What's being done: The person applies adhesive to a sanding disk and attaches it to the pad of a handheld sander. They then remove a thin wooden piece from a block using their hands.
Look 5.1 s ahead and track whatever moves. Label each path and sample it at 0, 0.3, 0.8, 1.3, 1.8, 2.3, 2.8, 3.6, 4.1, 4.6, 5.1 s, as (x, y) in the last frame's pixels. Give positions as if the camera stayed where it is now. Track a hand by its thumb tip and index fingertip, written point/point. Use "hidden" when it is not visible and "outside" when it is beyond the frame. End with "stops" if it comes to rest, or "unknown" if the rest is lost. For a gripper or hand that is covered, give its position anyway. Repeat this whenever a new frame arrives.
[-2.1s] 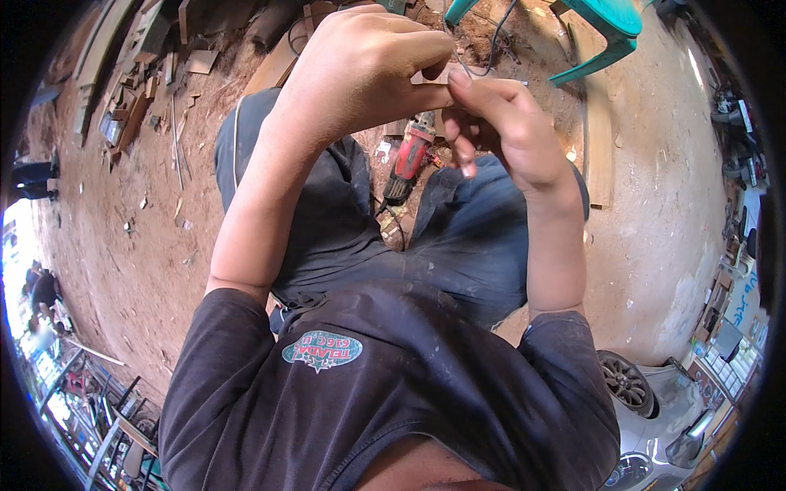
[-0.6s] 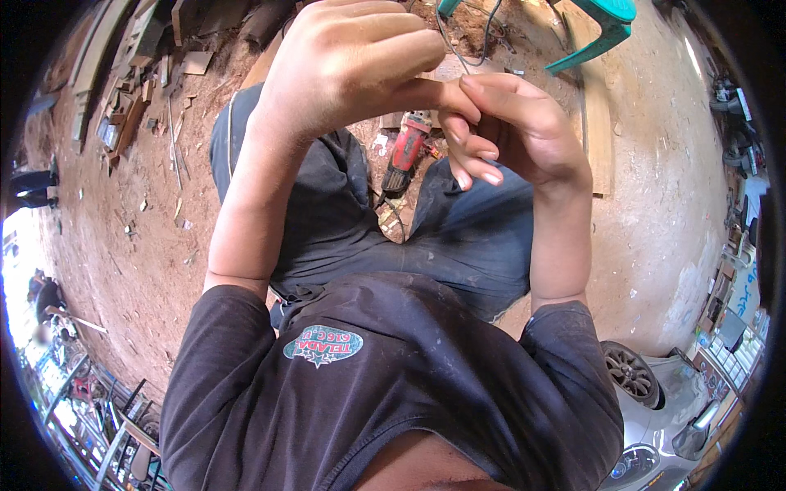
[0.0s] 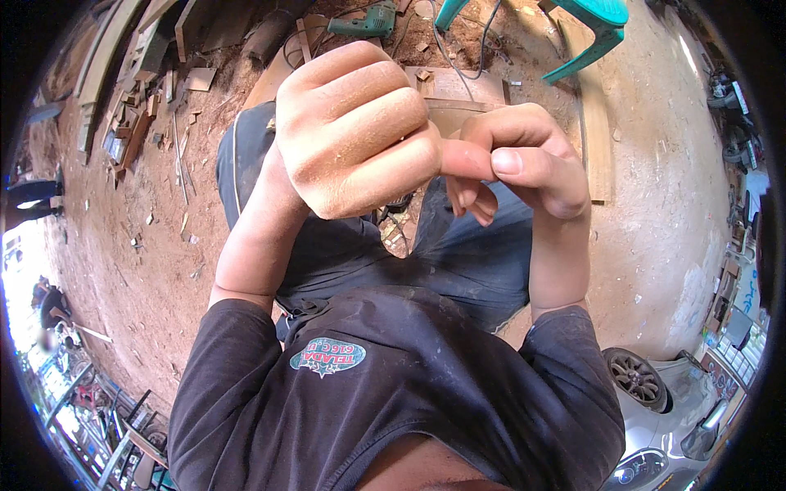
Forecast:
left hand: (391, 153)/(407, 126) (385, 157)/(428, 128) (502, 156)/(497, 119) (483, 142)/(513, 128) (466, 152)/(500, 145) (469, 164)/(492, 149) (473, 166)/(495, 152) (463, 170)/(493, 157) (455, 158)/(486, 136) (463, 160)/(472, 140) (459, 148)/(469, 137)
right hand: (500, 160)/(460, 185) (502, 183)/(454, 185) (525, 139)/(529, 124) (517, 150)/(521, 123) (494, 165)/(518, 136) (484, 162)/(513, 144) (486, 166)/(516, 146) (487, 171)/(512, 147) (501, 153)/(518, 132) (507, 145)/(505, 124) (505, 131)/(505, 122)

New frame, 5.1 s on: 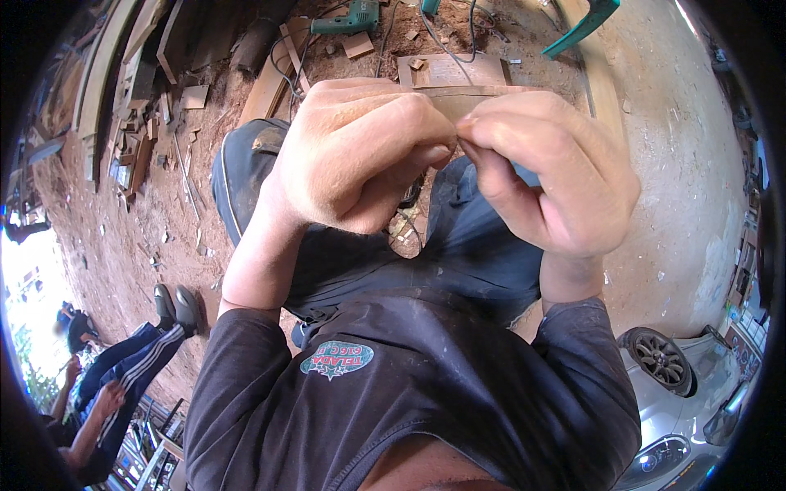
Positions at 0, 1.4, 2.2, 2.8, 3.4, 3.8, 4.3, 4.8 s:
left hand: (436, 156)/(442, 144) (403, 108)/(445, 114) (394, 101)/(421, 97) (420, 130)/(474, 97) (418, 139)/(462, 91) (417, 137)/(466, 89) (420, 146)/(473, 97) (429, 162)/(468, 103)
right hand: (486, 130)/(477, 124) (507, 109)/(504, 100) (523, 100)/(509, 90) (470, 130)/(483, 104) (479, 112)/(483, 101) (481, 105)/(482, 101) (479, 120)/(490, 114) (482, 131)/(491, 131)

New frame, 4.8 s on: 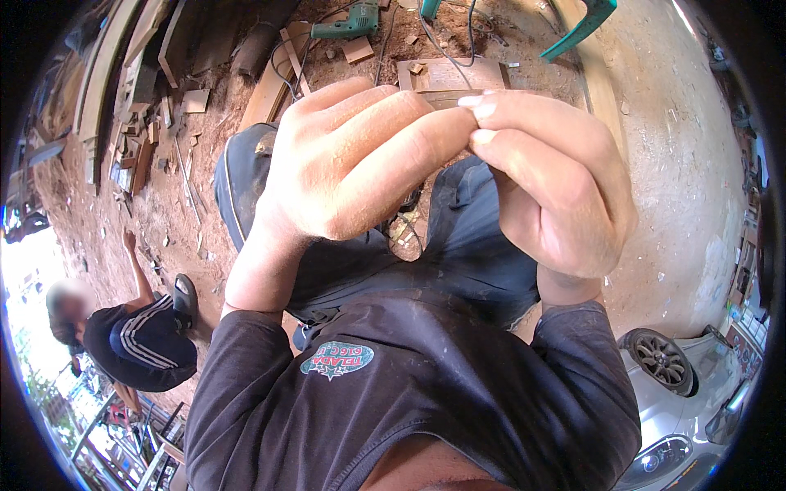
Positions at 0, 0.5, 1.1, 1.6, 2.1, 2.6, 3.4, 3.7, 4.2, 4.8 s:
left hand: (428, 165)/(464, 107) (429, 169)/(469, 111) (434, 153)/(448, 117) (421, 154)/(435, 123) (411, 138)/(446, 98) (414, 132)/(437, 106) (414, 134)/(437, 109) (418, 135)/(440, 110) (415, 119)/(438, 103) (402, 91)/(436, 99)
right hand: (478, 134)/(487, 134) (481, 138)/(494, 143) (464, 131)/(481, 117) (462, 136)/(468, 114) (478, 111)/(490, 96) (473, 115)/(475, 104) (478, 121)/(475, 105) (476, 121)/(480, 105) (479, 115)/(479, 108) (504, 122)/(516, 124)

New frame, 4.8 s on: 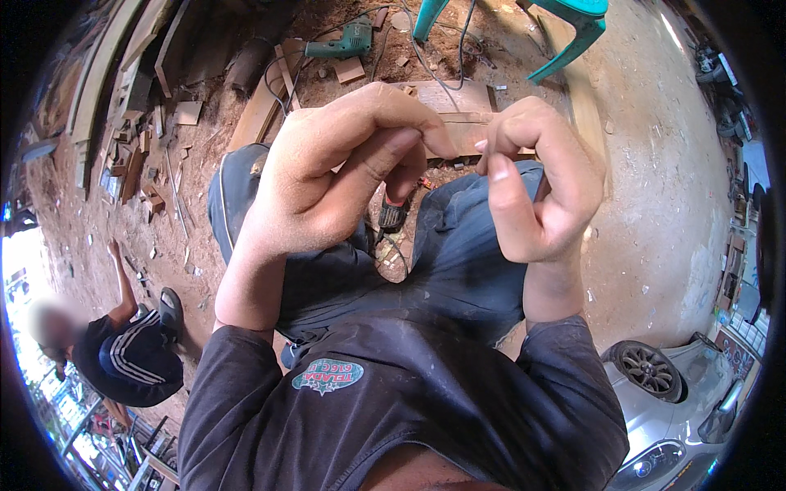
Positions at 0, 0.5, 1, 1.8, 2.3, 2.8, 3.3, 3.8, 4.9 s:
left hand: (400, 129)/(431, 136) (404, 177)/(416, 164) (376, 83)/(391, 112) (421, 129)/(443, 130) (423, 142)/(442, 134) (423, 143)/(442, 132) (426, 146)/(445, 138) (425, 158)/(435, 153) (428, 160)/(440, 167)
right hand: (494, 157)/(504, 159) (440, 166)/(428, 142) (503, 88)/(499, 86) (448, 139)/(463, 127) (454, 141)/(461, 133) (457, 139)/(463, 132) (462, 153)/(464, 143) (459, 161)/(461, 154) (460, 169)/(458, 155)

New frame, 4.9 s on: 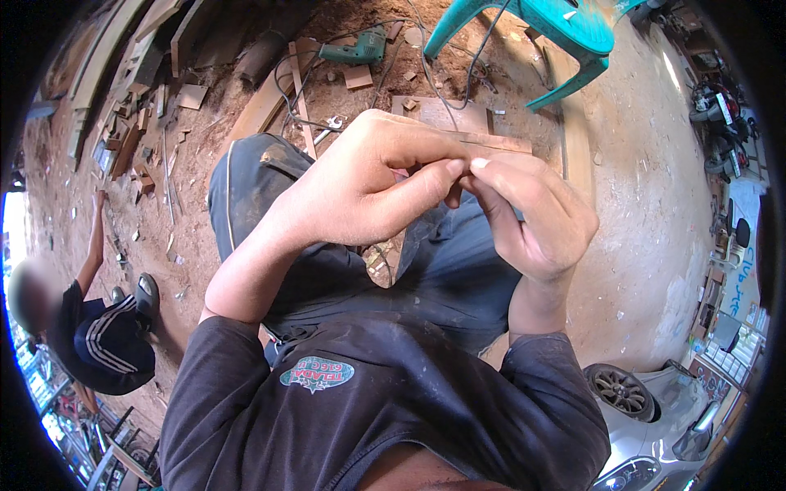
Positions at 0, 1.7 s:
left hand: (457, 166)/(461, 175) (446, 202)/(461, 199)
right hand: (476, 180)/(480, 166) (465, 208)/(491, 194)

